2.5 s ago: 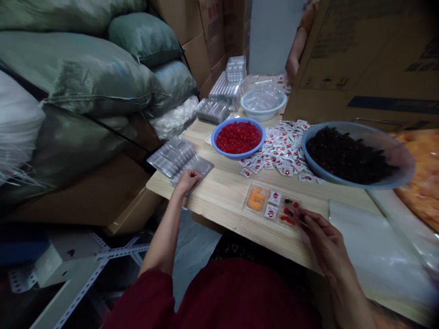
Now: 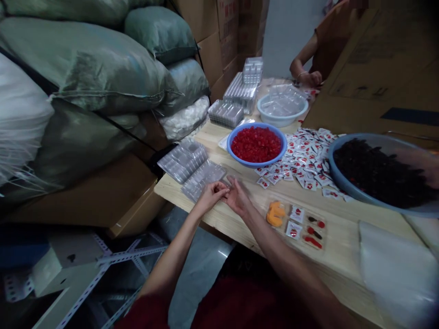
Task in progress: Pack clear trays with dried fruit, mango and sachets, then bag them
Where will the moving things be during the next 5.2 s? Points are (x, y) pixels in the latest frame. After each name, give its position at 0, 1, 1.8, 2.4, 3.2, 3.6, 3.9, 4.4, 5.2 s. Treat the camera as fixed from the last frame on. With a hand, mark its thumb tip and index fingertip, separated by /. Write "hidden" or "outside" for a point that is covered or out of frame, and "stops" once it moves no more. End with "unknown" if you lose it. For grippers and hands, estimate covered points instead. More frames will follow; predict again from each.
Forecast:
clear plastic tray lid: (214, 183) (212, 185) (211, 188) (215, 189) (211, 186) (207, 181) (209, 178) (237, 187) (295, 217)
left hand: (230, 190)/(227, 192) (227, 199)/(224, 198) (231, 191)/(231, 189) (239, 194)/(239, 194) (234, 184)/(234, 186) (219, 170)/(219, 173) (208, 161)/(209, 164) (209, 181)/(213, 181) (269, 200)/(271, 194)
right hand: (235, 178)/(227, 176) (231, 182)/(229, 180) (228, 198)/(229, 181) (235, 210)/(237, 190) (226, 193)/(229, 176) (217, 191)/(218, 172) (215, 190)/(214, 178) (255, 189)/(263, 172) (327, 232)/(327, 220)

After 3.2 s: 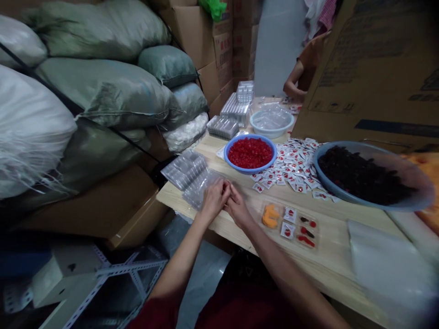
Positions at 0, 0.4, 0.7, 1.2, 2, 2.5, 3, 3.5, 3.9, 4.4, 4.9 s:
clear tray filled with mango, fruit and sachets: (289, 223) (289, 223) (289, 223) (289, 223) (287, 220) (290, 230) (306, 248) (277, 213) (280, 217) (312, 224) (305, 226)
clear plastic tray lid: (209, 189) (205, 186) (208, 184) (232, 188) (288, 218) (291, 228) (307, 248) (279, 213) (282, 217) (314, 224) (307, 225)
clear plastic bag: hidden hidden hidden hidden hidden hidden hidden (400, 267) (401, 271) (389, 266) (389, 268)
left hand: (230, 187)/(230, 189) (217, 176)/(217, 179) (206, 168)/(207, 170) (207, 181)/(210, 182) (263, 202)/(265, 197) (272, 214)/(265, 211) (291, 242)/(288, 233) (266, 217)/(266, 208) (270, 222)/(269, 214) (302, 226)/(298, 219) (295, 227)/(290, 220)
right hand: (223, 195)/(226, 180) (215, 195)/(216, 177) (214, 194)/(212, 184) (248, 190)/(255, 176) (317, 229)/(317, 219) (322, 236)/(319, 223) (352, 255)/(345, 239) (381, 291)/(370, 289) (382, 291)/(372, 290) (355, 251)/(365, 270) (356, 257)/(363, 273)

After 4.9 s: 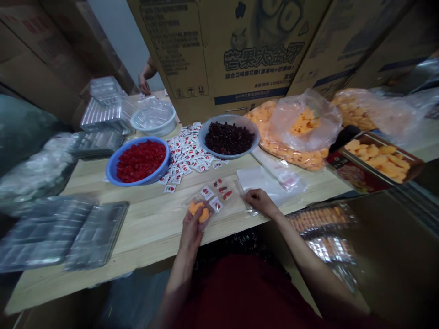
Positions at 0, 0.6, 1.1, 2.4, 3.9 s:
clear tray filled with mango, fruit and sachets: (211, 199) (196, 198) (215, 201) (234, 214) (259, 199)
clear plastic tray lid: (211, 198) (196, 197) (215, 200) (234, 213) (259, 198)
clear plastic bag: (257, 191) (251, 190) (253, 193) (247, 208) (257, 200)
left hand: (202, 208)/(200, 203) (189, 209)/(187, 203) (206, 208)/(203, 203) (225, 219)/(223, 214) (239, 213)/(232, 210)
right hand: (243, 197)/(250, 204) (243, 200)/(242, 201) (246, 198)/(248, 203) (245, 194)/(243, 196) (242, 229)/(237, 229)

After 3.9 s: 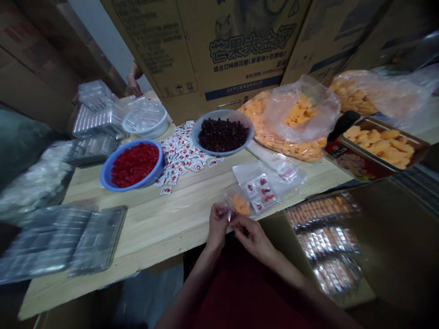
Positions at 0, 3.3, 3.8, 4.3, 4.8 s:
clear compartment tray: hidden (45, 238) (46, 236) (10, 246) (194, 207)
left hand: (234, 212)/(227, 208) (55, 237)/(47, 247) (48, 241)/(51, 243) outside (183, 227)/(188, 232)

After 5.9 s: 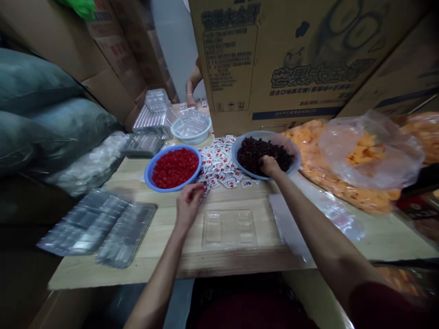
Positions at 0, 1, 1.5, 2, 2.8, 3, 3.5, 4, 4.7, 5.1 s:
dark dried fruit piece: (261, 164) (240, 214) stops
red dried fruit piece: hidden hidden (181, 176) (174, 169) (182, 173) (234, 208) (240, 225) stops
dark dried fruit piece: hidden hidden hidden hidden (259, 166) (259, 165) (261, 164) (247, 220) (247, 225) (246, 225)
left hand: (202, 191)/(202, 185) (186, 180)/(185, 179) (182, 177)/(183, 176) (174, 171)/(175, 168) (184, 175)/(184, 172) (233, 211)/(234, 207) (237, 217)/(241, 217) (225, 212)/(228, 210) (226, 199)/(229, 200) (183, 177)/(184, 174)
right hand: (264, 168)/(258, 166) (249, 202)/(244, 201) (262, 171)/(258, 167) (253, 161)/(250, 160) (261, 170)/(257, 169) (261, 168)/(258, 167) (261, 162)/(261, 163) (247, 223)/(244, 224) (248, 221)/(241, 214) (253, 224)/(247, 218)

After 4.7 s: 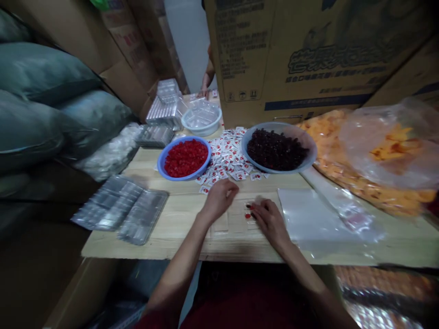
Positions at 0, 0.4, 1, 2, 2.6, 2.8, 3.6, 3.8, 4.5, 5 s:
red dried fruit piece: hidden hidden (192, 162) (250, 225) stops
white and red sachet: hidden hidden hidden hidden hidden hidden (210, 180) (208, 184) (233, 220) (233, 220)
white and red sachet: hidden hidden hidden hidden hidden hidden (219, 169) (240, 172) (230, 206) (232, 205)
left hand: (233, 188)/(236, 190) (192, 166)/(193, 164) (195, 165)/(195, 163) (252, 229)/(256, 229) (193, 164)/(192, 159) (200, 164)/(202, 163) (209, 191)/(213, 188) (211, 192)/(213, 186) (234, 215)/(234, 205) (228, 217)/(235, 212)
right hand: (254, 211)/(248, 205) (260, 214)/(254, 209) (267, 220)/(261, 219) (256, 231)/(252, 224) (258, 234)/(255, 224) (271, 231)/(266, 223) (221, 174)/(216, 174) (242, 175)/(236, 171) (235, 210)/(233, 209) (238, 213)/(226, 206)

